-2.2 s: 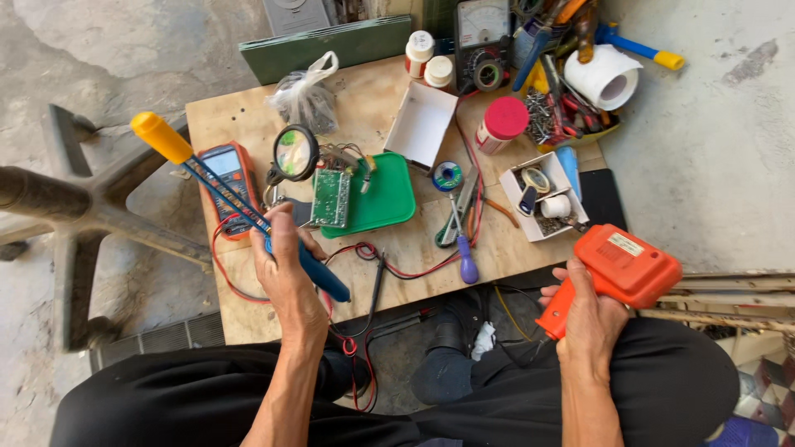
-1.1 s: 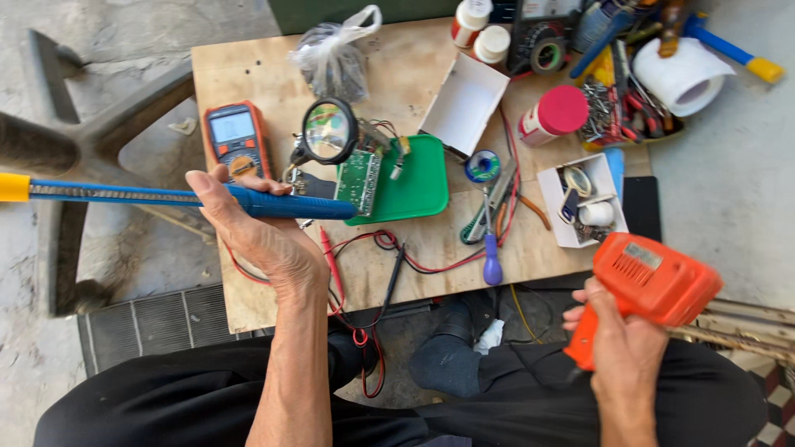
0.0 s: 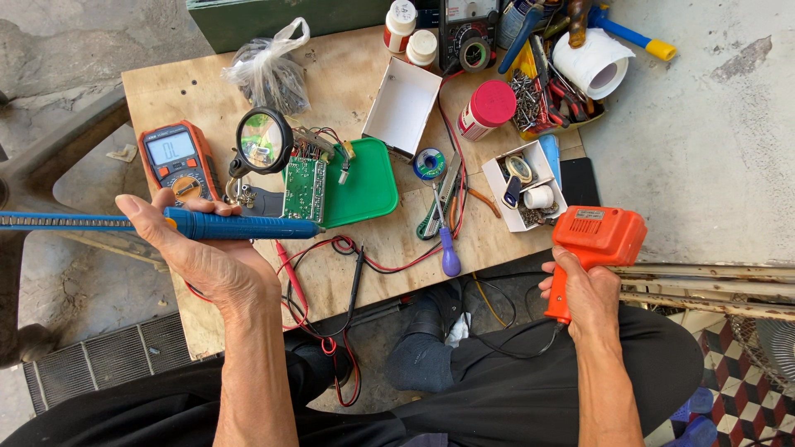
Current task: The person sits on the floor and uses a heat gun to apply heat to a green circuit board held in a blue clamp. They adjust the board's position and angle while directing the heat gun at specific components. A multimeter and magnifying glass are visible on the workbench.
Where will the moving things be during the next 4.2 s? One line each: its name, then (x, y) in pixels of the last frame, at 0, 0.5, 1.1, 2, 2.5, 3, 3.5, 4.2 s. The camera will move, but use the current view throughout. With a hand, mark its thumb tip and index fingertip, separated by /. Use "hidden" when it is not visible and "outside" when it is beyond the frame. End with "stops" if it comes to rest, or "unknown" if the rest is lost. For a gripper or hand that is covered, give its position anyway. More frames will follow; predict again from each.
blue desoldering pump with yellow cap: (161, 223) (111, 239) (140, 223) (157, 219) (157, 218) (155, 219) (156, 218) (165, 207)
orange soldering gun: (594, 241) (601, 243) (422, 236) (405, 245) (404, 243) (410, 247) (416, 243) (407, 242)
left hand: (120, 211)/(168, 198) (95, 219)/(140, 205) (139, 206)/(154, 190) (162, 203)/(174, 188) (159, 201)/(175, 187) (156, 202)/(172, 189) (155, 202)/(171, 186) (168, 191)/(183, 179)
right hand: (557, 250)/(554, 253) (560, 249)/(551, 263) (398, 264)/(403, 225) (384, 268)/(384, 239) (381, 265)/(380, 237) (390, 259)/(389, 233) (411, 255)/(410, 231) (386, 256)/(384, 226)

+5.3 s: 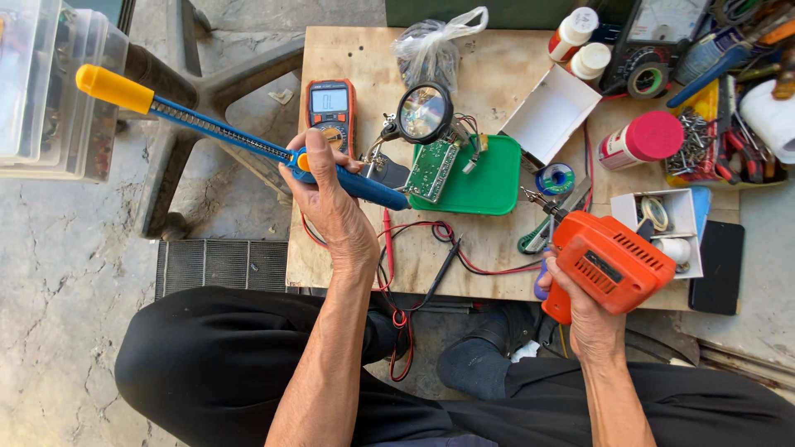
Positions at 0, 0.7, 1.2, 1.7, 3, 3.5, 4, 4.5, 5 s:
blue desoldering pump with yellow cap: (288, 158) (470, 299) (510, 314) (476, 284) (329, 148) (335, 144) (335, 152) stops
orange soldering gun: (605, 262) (714, 229) (630, 228) (641, 214) (519, 244) (517, 247) (516, 247) (519, 241) (519, 241)
left hand: (311, 139)/(307, 140) (438, 291)/(454, 282) (505, 316)/(512, 294) (476, 290)/(473, 274) (352, 137)/(340, 129) (363, 136)/(340, 125) (373, 146)/(336, 132) stops
right hand: (548, 260)/(562, 246) (636, 229)/(644, 218) (574, 224)/(573, 232) (580, 211)/(580, 206) (482, 264)/(489, 237) (487, 263)/(493, 240) (498, 261)/(502, 235) (500, 263)/(502, 235) (500, 263)/(505, 229)

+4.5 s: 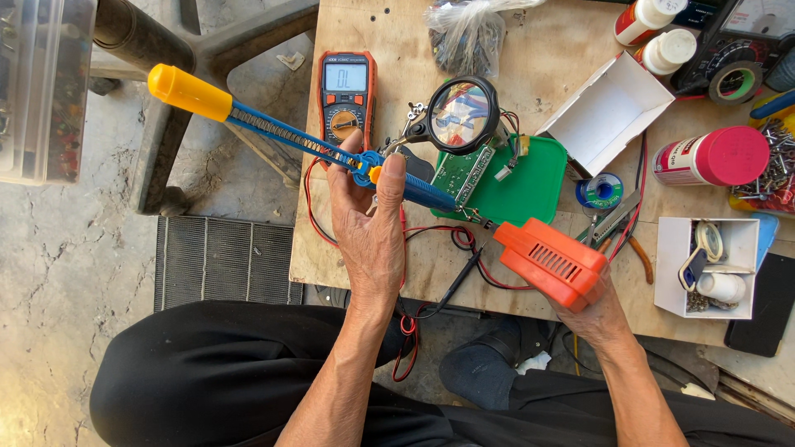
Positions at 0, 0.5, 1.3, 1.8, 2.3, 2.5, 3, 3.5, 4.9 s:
blue desoldering pump with yellow cap: (353, 163) (350, 160) (348, 159) (346, 158) (352, 155) (358, 154) (253, 125) (256, 164) (371, 219)
orange soldering gun: (550, 261) (551, 260) (549, 262) (549, 262) (550, 263) (550, 263) (590, 271) (662, 297) (630, 295)
left hand: (399, 162)/(355, 134) (399, 158)/(358, 132) (396, 156)/(356, 130) (393, 154)/(355, 129) (400, 152)/(362, 129) (405, 153)/(367, 131) (335, 157)/(326, 136) (337, 209)/(333, 187) (421, 235)/(418, 244)
right hand: (526, 281)/(532, 251) (525, 281)/(536, 244) (538, 278)/(543, 241) (537, 280)/(546, 238) (544, 274)/(550, 237) (545, 273)/(549, 238) (549, 283)/(574, 240) (594, 291)/(627, 262) (583, 304)/(582, 295)

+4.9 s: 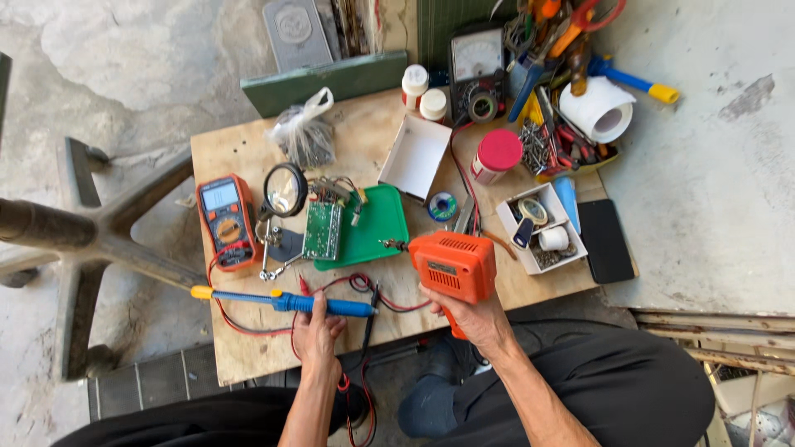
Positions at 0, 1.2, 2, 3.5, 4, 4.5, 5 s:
orange soldering gun: (452, 267) (498, 144) (485, 149) stops
green circuit board with wires: (323, 231) (323, 231) (324, 232) (339, 284) (331, 289) stops
left hand: (318, 294)/(322, 304) (303, 272)/(307, 267) (294, 252)/(309, 256) (330, 310)/(335, 299) (328, 318)/(332, 306) (326, 320)/(329, 303) (324, 320)/(322, 299)
right hand: (425, 288)/(429, 283) (482, 140)/(477, 149) (333, 245)/(348, 244) (358, 279)/(363, 260) (354, 290)/(357, 269) (347, 294)/(355, 269) (353, 290)/(358, 271)

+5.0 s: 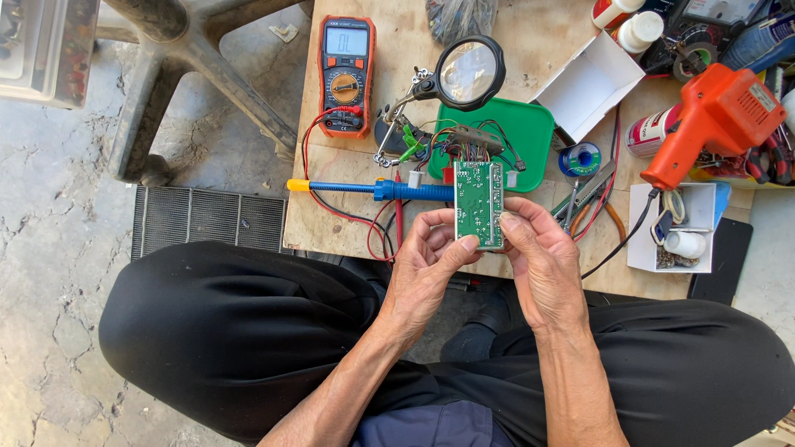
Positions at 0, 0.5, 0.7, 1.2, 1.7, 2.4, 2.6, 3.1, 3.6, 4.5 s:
green circuit board with wires: (478, 205) (477, 206) (476, 206) (472, 207) (471, 207) (474, 204) (484, 198) (484, 190) stops
left hand: (476, 239)/(463, 212) (471, 237)/(462, 215) (469, 236)/(461, 215) (465, 237)/(460, 213) (466, 238)/(460, 208) (470, 236)/(463, 205) (470, 227)/(470, 196) (495, 251)/(484, 228) (487, 238)/(480, 225) (492, 245)/(485, 229)

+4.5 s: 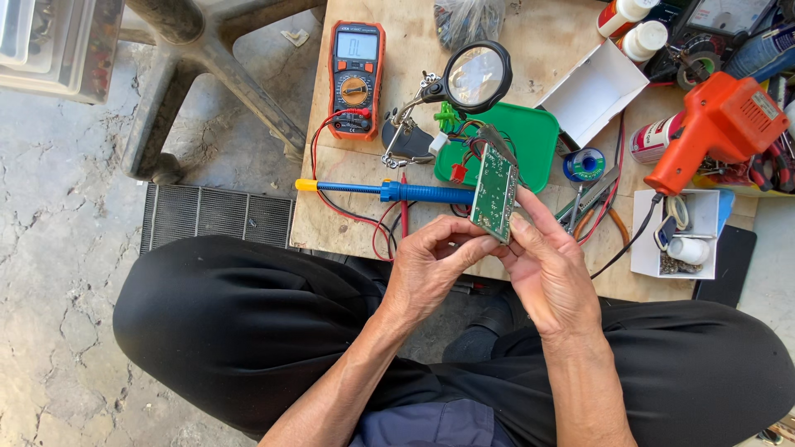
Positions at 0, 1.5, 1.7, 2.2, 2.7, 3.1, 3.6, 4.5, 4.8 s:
orange soldering gun: (724, 122) (724, 122) (724, 122) (724, 122) (720, 126) (736, 116) (688, 224) (525, 205) (519, 206)
green circuit board with wires: (494, 191) (489, 194) (491, 189) (475, 162) (463, 164) (461, 161) (454, 160) (451, 153) (451, 152)
left hand: (498, 244)/(491, 228) (491, 244)/(487, 233) (495, 237)/(492, 225) (467, 199)/(469, 191) (451, 189)/(448, 195) (438, 181)/(445, 193) (426, 174)/(434, 183) (422, 163)/(432, 169) (423, 163)/(432, 172)
right hand: (514, 223)/(514, 186) (510, 223)/(523, 183) (506, 215)/(525, 174) (480, 190)/(499, 165) (689, 167)/(705, 176) (700, 119)/(690, 133) (617, 238)/(624, 221) (490, 229)/(490, 230) (486, 231)/(485, 232)

